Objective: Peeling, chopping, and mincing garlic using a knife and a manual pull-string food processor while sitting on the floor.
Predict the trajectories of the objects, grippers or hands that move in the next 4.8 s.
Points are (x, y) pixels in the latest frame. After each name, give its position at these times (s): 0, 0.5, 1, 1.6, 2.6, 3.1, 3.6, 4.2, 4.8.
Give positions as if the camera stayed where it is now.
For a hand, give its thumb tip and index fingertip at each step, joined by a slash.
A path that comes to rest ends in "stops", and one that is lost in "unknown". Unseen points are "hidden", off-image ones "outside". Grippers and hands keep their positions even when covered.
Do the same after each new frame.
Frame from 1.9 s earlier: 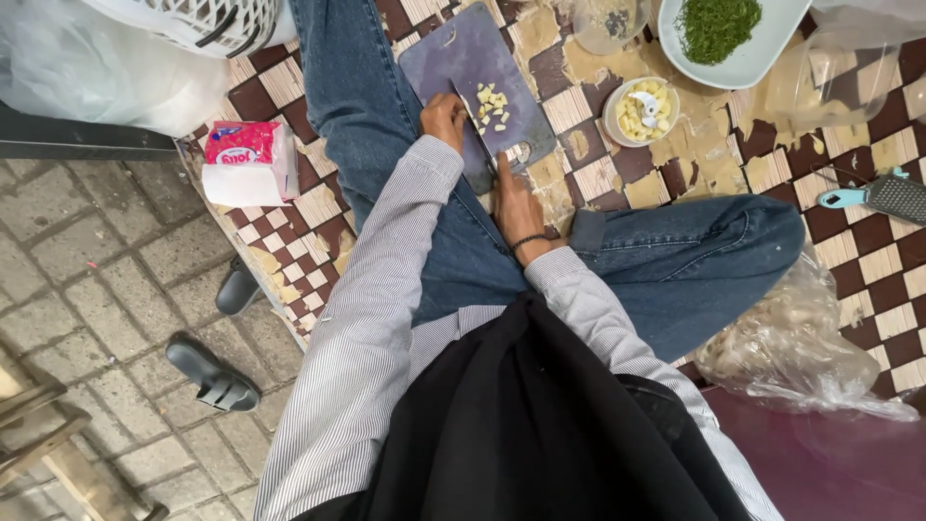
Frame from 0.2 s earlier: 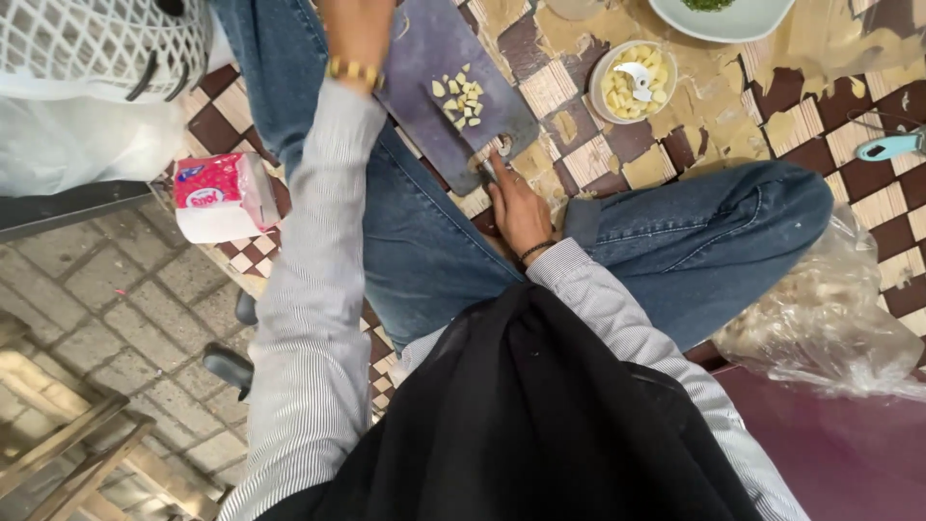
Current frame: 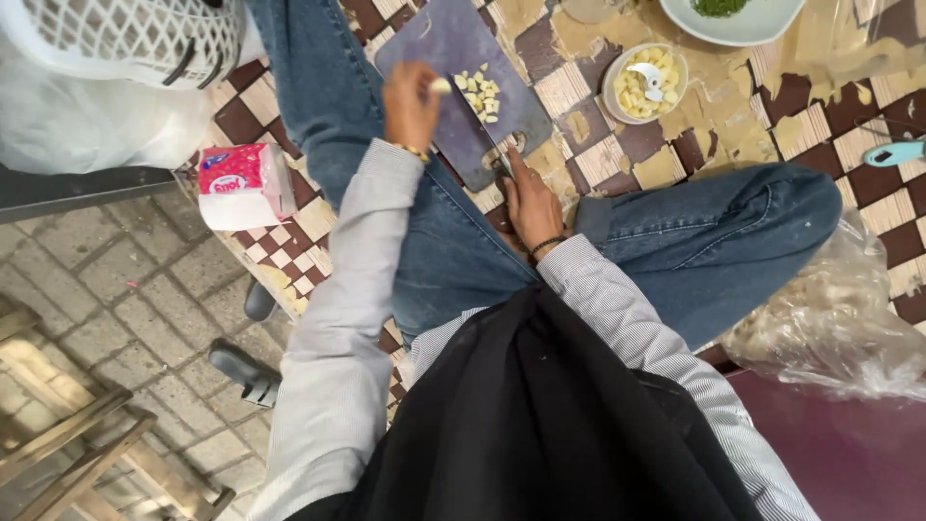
kitchen knife: (486, 140) (482, 139) (474, 127) (468, 125) (476, 115) (474, 131) stops
peeled garlic clove: (440, 87) (453, 98) (451, 103) (449, 107) hidden hidden hidden hidden hidden
left hand: (430, 90)/(431, 77) (447, 108)/(448, 92) (448, 110)/(450, 97) (447, 114)/(446, 103) (434, 43)/(433, 18) unknown
right hand: (509, 183)/(512, 147) (503, 191)/(507, 153) (495, 177)/(498, 140) (494, 177)/(496, 138) (499, 175)/(503, 139) (492, 175)/(490, 139) (500, 187)/(505, 151) (500, 190)/(503, 155) (495, 188)/(499, 149)

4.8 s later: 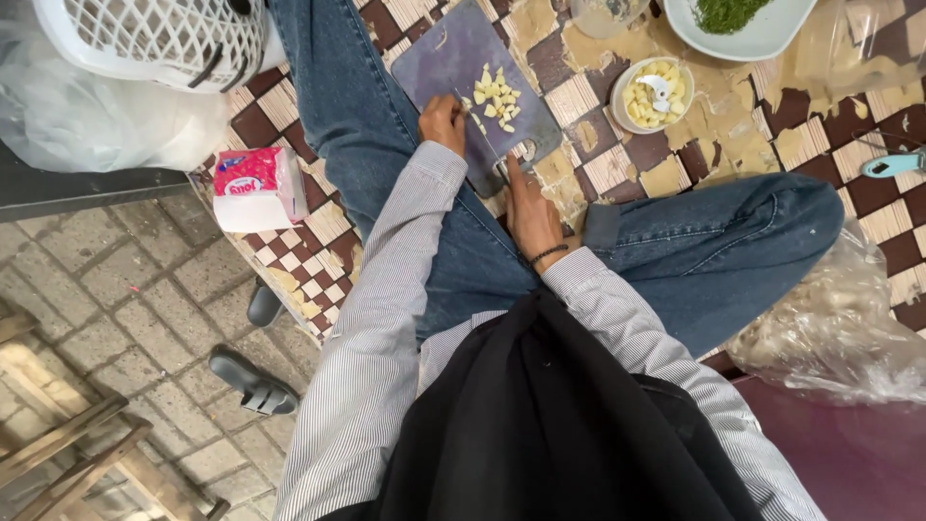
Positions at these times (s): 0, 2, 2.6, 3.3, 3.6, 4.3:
left hand: (456, 121)/(456, 114) outside outside (453, 118)/(456, 114) (460, 121)/(460, 111) (464, 117)/(463, 114)

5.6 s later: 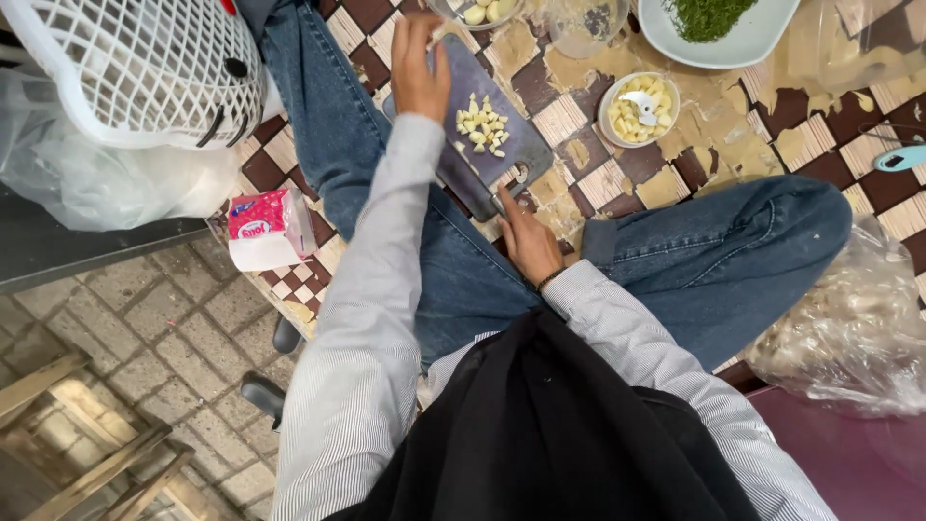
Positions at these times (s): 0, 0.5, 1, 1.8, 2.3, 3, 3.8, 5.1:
kitchen knife: (479, 188) (489, 168) (491, 178) (487, 188) (479, 181) (478, 190) (494, 192) (529, 112)
right hand: (503, 222)/(504, 186) (500, 225)/(495, 190) (505, 226)/(503, 193) (514, 226)/(516, 192) (507, 214)/(508, 182) (508, 227)/(507, 193) (530, 212)/(515, 181) (531, 159)/(548, 117)

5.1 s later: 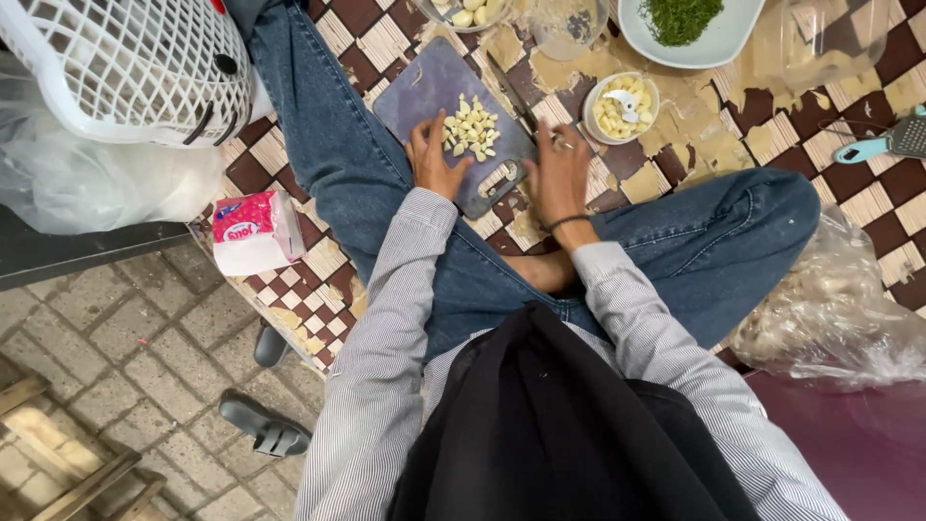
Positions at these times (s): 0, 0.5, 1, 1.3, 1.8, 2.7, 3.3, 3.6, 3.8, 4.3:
handful of chopped garlic: (470, 129) (460, 132) (456, 130) (456, 135) (573, 97) (628, 103) (627, 106) hidden hidden hidden
left hand: (469, 161)/(446, 112) (459, 161)/(458, 115) (456, 146)/(452, 122) (456, 146)/(453, 127) (563, 110)/(567, 85) (610, 117)/(621, 88) (600, 123)/(614, 99) (589, 136)/(601, 120) (589, 137)/(600, 118) (605, 128)/(605, 115)
right hand: (519, 160)/(534, 118) (463, 154)/(465, 109) (460, 140)/(460, 117) (458, 142)/(458, 121) (570, 110)/(577, 83) (654, 100)/(640, 72) (651, 105)/(634, 85) (655, 127)/(637, 111) (659, 114)/(648, 91) (657, 119)/(645, 97)

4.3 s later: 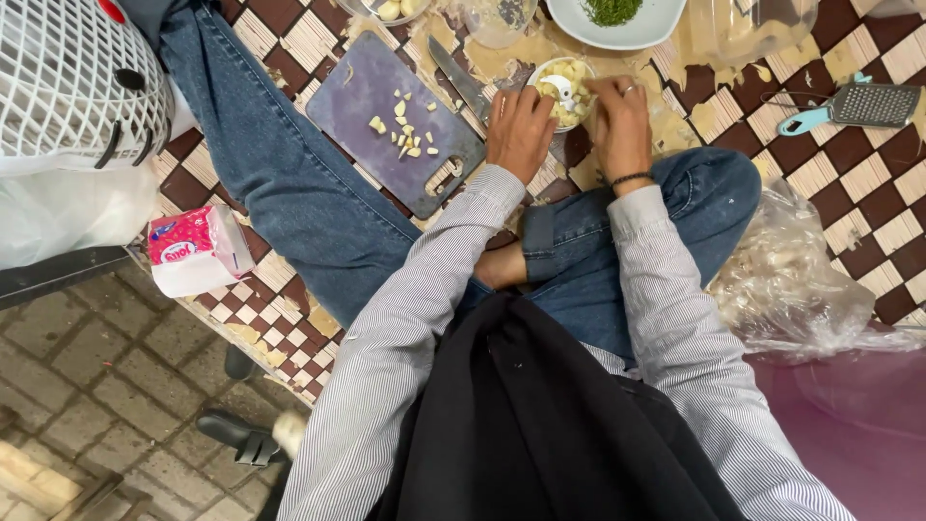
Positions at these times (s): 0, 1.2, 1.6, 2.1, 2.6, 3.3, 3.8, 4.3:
handful of chopped garlic: (405, 130) (405, 130) (400, 148) (407, 144) (395, 143) (491, 118) (557, 99) (564, 99)
left hand: (549, 116)/(547, 103) (389, 141)/(403, 101) (382, 140)/(393, 124) (415, 154)/(407, 119) (411, 146)/(402, 124) (499, 124)/(492, 105) (534, 107)/(550, 78) (536, 115)/(554, 80)
right hand: (600, 106)/(585, 84) (451, 131)/(436, 113) (455, 114)/(453, 106) (415, 160)/(407, 124) (408, 155)/(400, 130) (495, 126)/(500, 102) (585, 119)/(577, 93) (580, 103)/(575, 90)

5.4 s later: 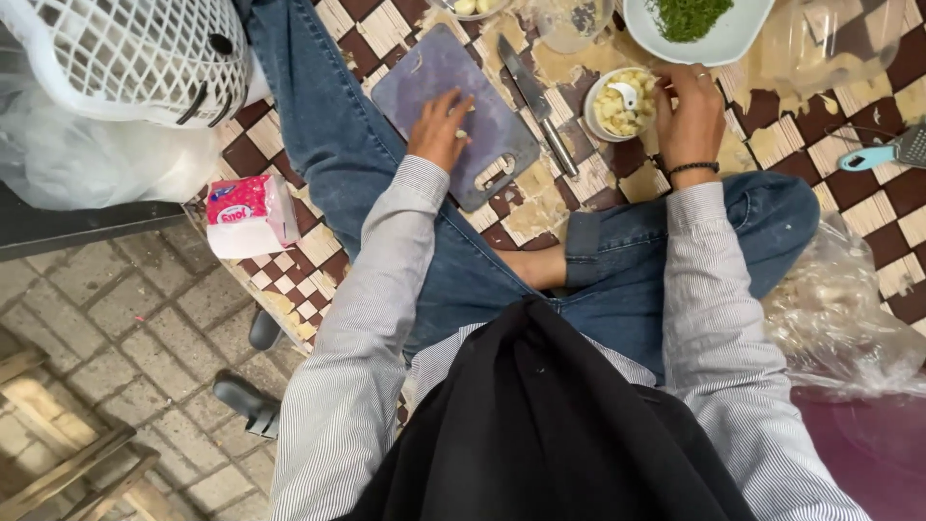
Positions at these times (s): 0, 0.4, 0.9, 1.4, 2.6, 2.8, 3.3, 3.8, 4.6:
clear plastic chopper lid: (573, 19) (573, 19) (573, 19) (573, 19) (573, 19) (573, 19) (573, 19) (573, 19) outside
small bunch of chopped garlic: (462, 133) (467, 135) (459, 127) (459, 123) (631, 103) (631, 97) hidden hidden hidden
left hand: (455, 140)/(468, 98) (465, 142)/(468, 130) (461, 138)/(455, 115) (460, 134)/(454, 118) (612, 111)/(625, 89) (602, 99)/(619, 77) (611, 83)/(625, 51) (472, 120)/(464, 91) (458, 136)/(441, 104)
right hand: (660, 92)/(657, 72) (499, 136)/(489, 121) (464, 139)/(466, 114) (463, 133)/(467, 112) (659, 110)/(665, 89) (663, 108)/(666, 85) (672, 80)/(682, 66) (581, 160)/(587, 138) (568, 29)/outside

